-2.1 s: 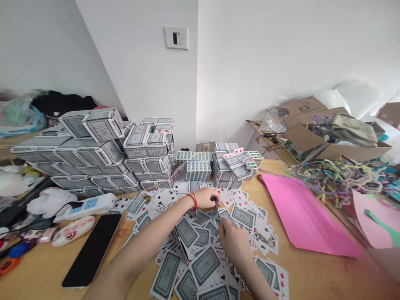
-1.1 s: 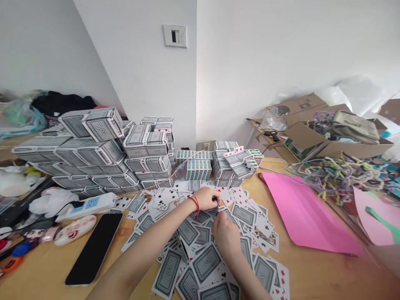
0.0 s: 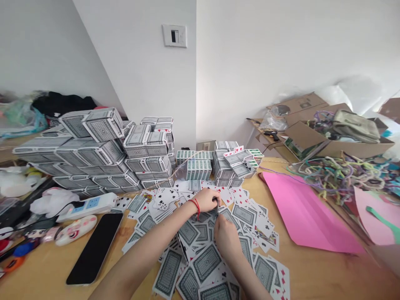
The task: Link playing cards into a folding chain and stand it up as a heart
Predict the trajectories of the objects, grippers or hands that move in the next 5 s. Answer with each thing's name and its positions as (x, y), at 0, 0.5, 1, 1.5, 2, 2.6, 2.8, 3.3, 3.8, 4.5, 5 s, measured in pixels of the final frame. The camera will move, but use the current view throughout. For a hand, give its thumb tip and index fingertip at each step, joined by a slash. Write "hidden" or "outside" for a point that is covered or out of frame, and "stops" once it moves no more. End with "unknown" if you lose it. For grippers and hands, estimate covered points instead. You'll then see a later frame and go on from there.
playing card with gray patterned back: (138, 203) (138, 203) (139, 202) (151, 195) (219, 211) (231, 223) (230, 228) (231, 225) stops
left hand: (215, 202)/(221, 207) (203, 188)/(208, 185) (141, 206)/(140, 200) (152, 202)/(153, 187) (214, 217)/(230, 204) (213, 205)/(226, 207) (217, 209)/(223, 214) (218, 205)/(223, 212) stops
right hand: (221, 221)/(216, 226) (216, 227)/(218, 221) (221, 230)/(222, 225) (233, 226)/(230, 236) (228, 214)/(222, 211) (234, 225)/(235, 232) (233, 236)/(237, 250) (230, 241)/(233, 252) stops

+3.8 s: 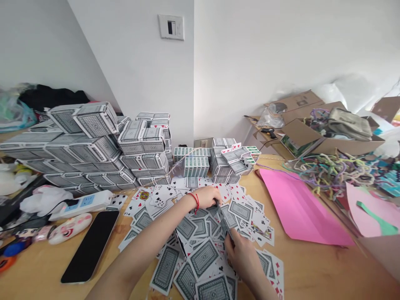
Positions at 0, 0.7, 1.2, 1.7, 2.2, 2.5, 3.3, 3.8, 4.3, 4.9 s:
playing card with gray patterned back: (227, 219) (228, 219) (228, 218) (227, 218) (226, 221) (226, 221) (226, 222) (226, 222) (223, 217) (220, 216)
right hand: (228, 237)/(229, 246) (228, 238)/(228, 245) (228, 237)/(228, 246) (226, 237)/(227, 245) (227, 234)/(227, 237) (228, 234)/(227, 236) (228, 233)/(226, 234) (226, 232)/(225, 231) (225, 229)/(225, 232) (218, 223)/(218, 222)

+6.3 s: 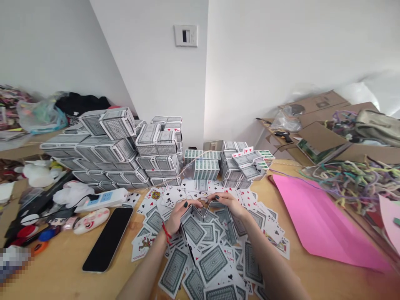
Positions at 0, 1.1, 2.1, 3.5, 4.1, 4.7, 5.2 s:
playing card with gray patterned back: (256, 219) (256, 219) (256, 219) (246, 220) (218, 243) (213, 241) (208, 239)
left hand: (187, 203)/(200, 205) (186, 192)/(193, 198) (185, 193)/(194, 197) (202, 236)/(203, 228) (195, 230)/(197, 232) (192, 225)/(195, 228) (193, 224)/(197, 229)
right hand: (217, 197)/(208, 198) (219, 196)/(213, 193) (220, 199)/(212, 196) (248, 225)/(251, 217) (226, 250)/(220, 247) (221, 247)/(216, 242) (222, 246)/(215, 246)

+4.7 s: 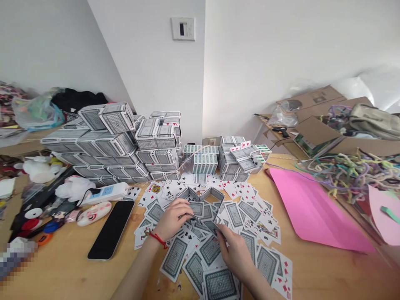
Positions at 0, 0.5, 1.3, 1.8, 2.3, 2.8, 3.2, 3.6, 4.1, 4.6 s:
playing card with gray patterned back: (211, 227) (206, 226) (201, 222) (195, 222) (198, 225) (199, 225) (198, 225) hidden hidden hidden
left hand: (192, 215)/(195, 218) (192, 214)/(196, 219) (183, 209)/(185, 219) (193, 210)/(197, 223) (191, 210)/(196, 222) (191, 211)/(197, 223) (190, 213)/(193, 228) (195, 234)/(190, 221) (196, 232)/(194, 229) (198, 232)/(194, 228)
right hand: (219, 234)/(214, 230) (220, 234)/(213, 234) (212, 231)/(212, 236) (208, 234)/(205, 238) (203, 233)/(200, 231) (210, 229)/(202, 230) (207, 231)/(201, 230) (205, 233)/(197, 233) (208, 231)/(199, 232) (209, 229)/(202, 233)

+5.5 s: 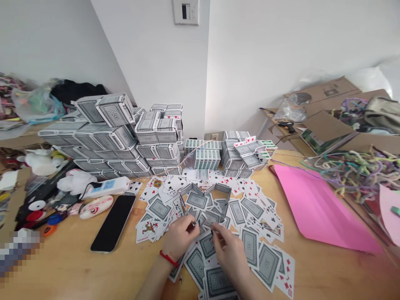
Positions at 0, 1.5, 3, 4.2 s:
left hand: (196, 225)/(195, 229) (197, 221)/(198, 222) (204, 230)/(201, 232) (200, 222)/(199, 226)
right hand: (215, 234)/(209, 226) (201, 230)/(198, 232) (213, 206)/(215, 212) (213, 207)/(215, 213)

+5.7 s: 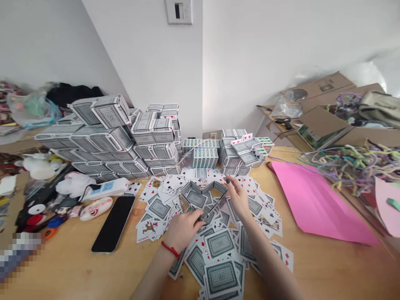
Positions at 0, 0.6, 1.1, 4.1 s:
left hand: (202, 223)/(203, 217) (207, 223)/(206, 224) (204, 219)/(205, 222) (203, 214)/(205, 212)
right hand: (228, 183)/(224, 179) (222, 186)/(219, 185) (221, 188)/(224, 181) (213, 195)/(221, 188)

